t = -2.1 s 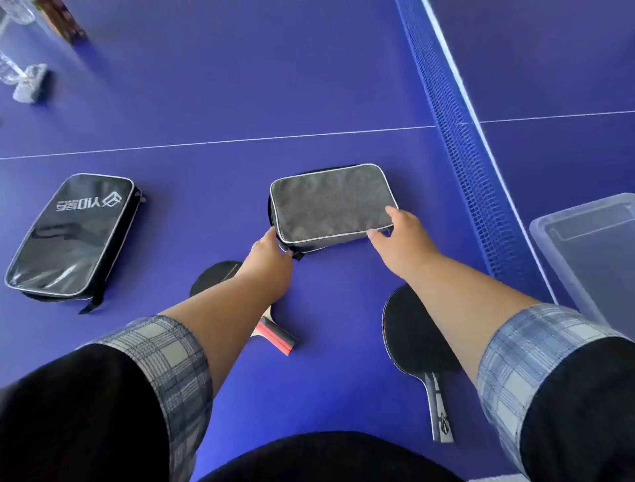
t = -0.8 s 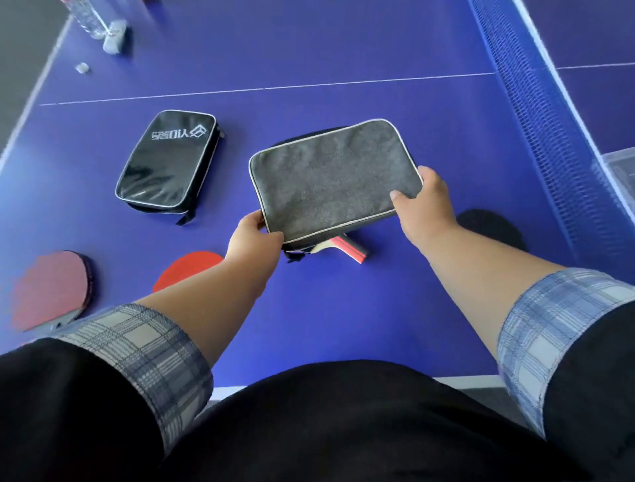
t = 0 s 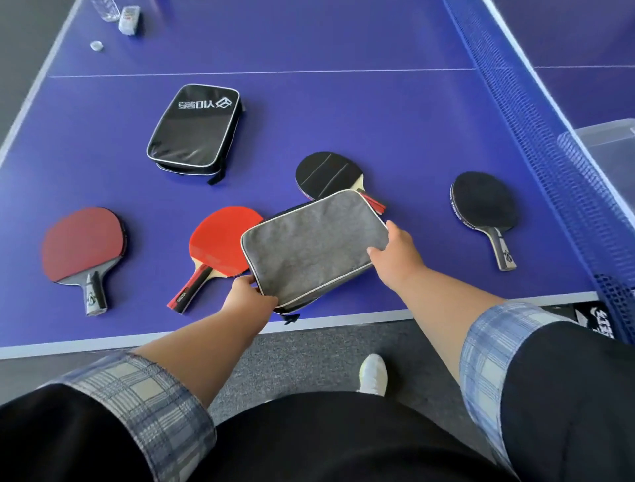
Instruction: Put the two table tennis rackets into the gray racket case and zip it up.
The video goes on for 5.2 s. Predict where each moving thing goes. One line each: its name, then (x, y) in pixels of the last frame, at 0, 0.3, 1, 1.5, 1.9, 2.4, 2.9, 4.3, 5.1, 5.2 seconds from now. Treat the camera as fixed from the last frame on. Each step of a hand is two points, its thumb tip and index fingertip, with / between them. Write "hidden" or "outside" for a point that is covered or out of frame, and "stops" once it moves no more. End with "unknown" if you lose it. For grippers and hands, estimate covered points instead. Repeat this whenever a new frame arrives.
gray fabric racket case: (315, 249) (310, 230) (307, 235) (312, 225) (332, 229) (351, 227) (356, 230) stops
black racket with two white lines and red handle: (334, 180) (334, 180) (334, 180) (334, 180) (334, 180) (334, 180) (334, 180) (305, 144) stops
left hand: (271, 300)/(264, 279) (299, 292)/(264, 281) (290, 291)/(258, 300) (291, 271)/(280, 260) (395, 268)/(395, 255) (399, 276)/(395, 247) (380, 226)/(375, 208) (285, 159)/(284, 163) (239, 219)/(222, 207) (235, 234)/(218, 220)
right hand: (371, 245)/(392, 219) (367, 209)/(377, 181) (340, 238)/(353, 208) (317, 243)/(341, 236) (375, 218)/(381, 192) (451, 249)/(454, 214) (393, 184)/(397, 159) (320, 149)/(326, 133) (303, 206)/(308, 184) (294, 216)/(297, 197)

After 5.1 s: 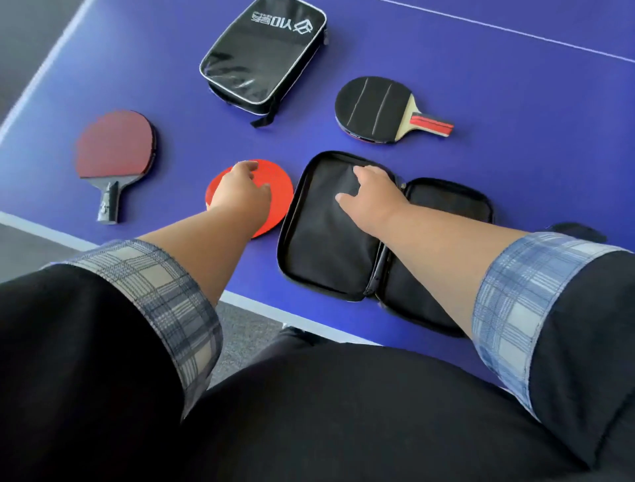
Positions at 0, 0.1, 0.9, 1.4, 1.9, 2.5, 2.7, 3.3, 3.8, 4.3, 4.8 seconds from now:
bright red racket: (253, 201) (253, 201) (239, 201) (262, 182) (341, 197) (343, 208) (342, 210) (337, 235) stops
black racket with gray handle: (577, 233) (577, 233) (577, 233) (577, 233) (577, 233) (577, 233) (577, 233) (577, 233) (629, 294) (598, 262) (403, 216)
left hand: (261, 183)/(250, 161) (250, 199)/(240, 175) (211, 189)/(224, 186) (232, 175)/(236, 156) (297, 211)/(317, 205) (316, 221)/(309, 211) (314, 221)/(314, 205) (505, 283)/(502, 251) (533, 280)/(543, 281) (543, 214)/(539, 224) (372, 180)/(359, 187)
right hand: (337, 194)/(357, 167) (320, 203)/(337, 179) unknown

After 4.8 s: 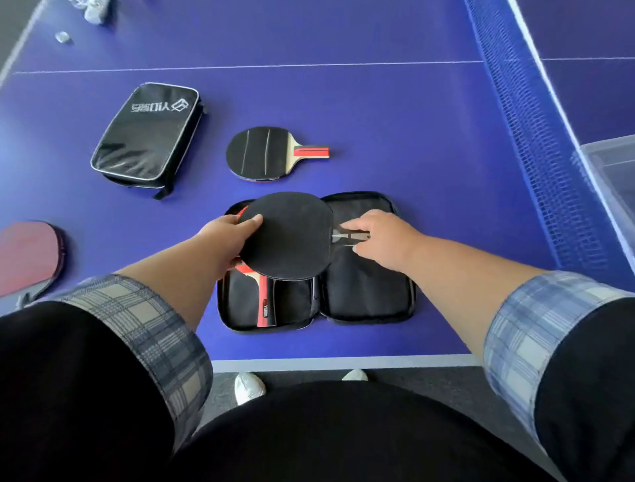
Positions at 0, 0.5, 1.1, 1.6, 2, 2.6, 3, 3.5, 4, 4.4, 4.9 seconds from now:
gray fabric racket case: (316, 263) (316, 263) (316, 263) (316, 263) (316, 263) (316, 263) (316, 263) (316, 263) (308, 259) (270, 261) (271, 261)
black racket with gray handle: (296, 236) (260, 245) (252, 251) (258, 240) (260, 241) (251, 244) (250, 245) (252, 239) (252, 239) (252, 239) hidden
left hand: (263, 214)/(258, 223) (228, 252)/(232, 260) (213, 221)/(212, 220) (210, 201)/(210, 205) (245, 242)/(225, 219) (237, 245)/(223, 224) (238, 245)/(224, 227) (338, 261)/(344, 245) (387, 216)/(365, 210) (279, 227)/(286, 202) (223, 254)/(218, 231)
right hand: (357, 245)/(342, 224) (282, 238)/(318, 226) (285, 267)/(288, 283) (291, 279)/(310, 235) (261, 284)/(302, 256) (259, 262)/(308, 238) (279, 257)/(312, 228) (402, 265)/(424, 255) (393, 224)/(369, 228) (284, 228)/(289, 201) (244, 263)/(248, 236)

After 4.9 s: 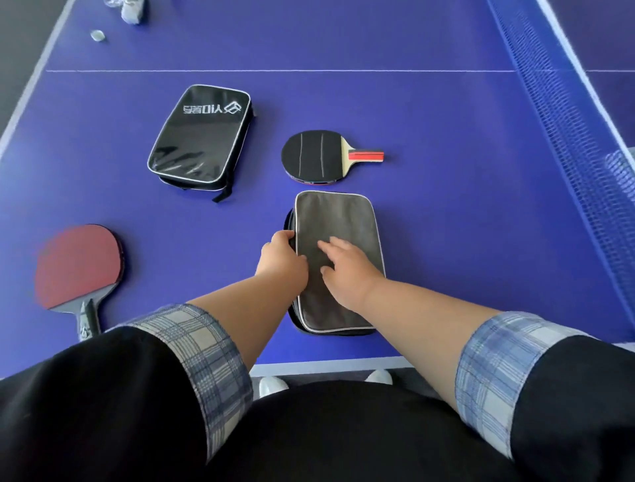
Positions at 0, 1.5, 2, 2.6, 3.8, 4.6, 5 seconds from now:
gray fabric racket case: (335, 262) (309, 271) (304, 272) (306, 272) (278, 242) stops
left hand: (301, 256)/(291, 234) (369, 261)/(333, 213) (367, 263)/(332, 214) (366, 263)/(334, 213) (347, 276)/(342, 225) (358, 282)/(355, 249) (356, 257)/(315, 211)
right hand: (325, 265)/(323, 239) (388, 216)/(386, 218) (373, 226)/(381, 226) (385, 211)/(384, 211) (366, 245)/(373, 250) (361, 208)/(354, 211) (351, 207)/(347, 212)

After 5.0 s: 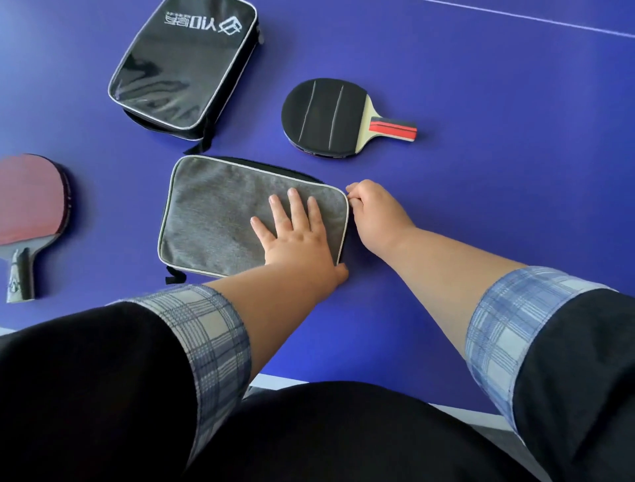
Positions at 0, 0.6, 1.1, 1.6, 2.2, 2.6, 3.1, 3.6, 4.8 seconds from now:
gray fabric racket case: (254, 221) (258, 210) (259, 208) (255, 221) (248, 236) (248, 247) (267, 252) (281, 251) (272, 245)
left hand: (345, 262)/(306, 194) (276, 312)/(298, 247) (282, 308)/(293, 235) (265, 316)/(285, 251) (301, 220)/(280, 170) (297, 226)/(277, 177) (296, 228)/(277, 182) (280, 199)/(264, 155) (220, 217)/(189, 184)
right hand: (355, 197)/(349, 201) (325, 283)/(333, 295) (327, 251)/(330, 260) (317, 211)/(316, 218) (314, 209)/(313, 213) (308, 160)/(307, 166) (255, 139)/(254, 142) (268, 137)/(265, 141) (275, 159)/(287, 134)

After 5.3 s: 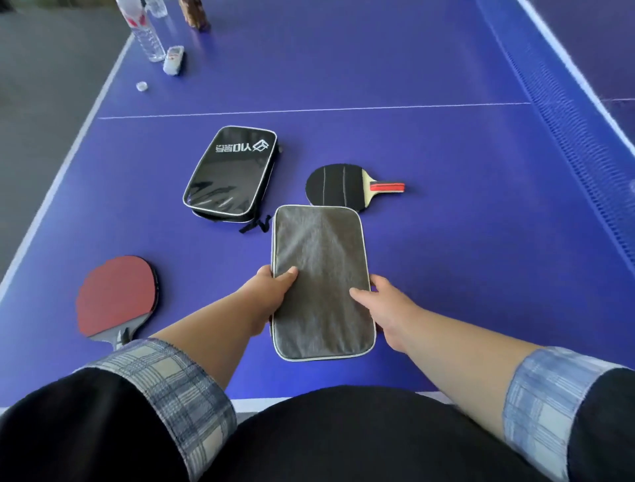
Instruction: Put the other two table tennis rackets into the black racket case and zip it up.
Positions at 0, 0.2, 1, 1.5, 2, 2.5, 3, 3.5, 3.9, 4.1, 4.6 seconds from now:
gray fabric racket case: (320, 281) (354, 280) (543, 272) (550, 283) (578, 263) stops
glossy black racket case with white logo: (232, 173) (232, 173) (232, 173) (232, 173) (232, 173) (232, 173) (232, 173) (232, 173) (240, 184) (248, 194) (313, 276)
left hand: (297, 265)/(285, 272) (338, 261)/(322, 273) (581, 276)/(558, 269) (585, 290)/(553, 276) (444, 280)/(405, 256) (211, 301)/(188, 284) (184, 248)/(168, 236) (191, 187)/(180, 181) (191, 211)/(205, 205) (201, 226)/(206, 218) (281, 328)/(280, 316)
right hand: (350, 291)/(357, 279) (388, 288)/(400, 274) outside outside (502, 257)/(509, 228) (297, 277)/(307, 256) (264, 215)/(274, 206) (253, 189)/(272, 183) (257, 208)/(260, 191) (272, 226)/(274, 199) (361, 319)/(364, 281)

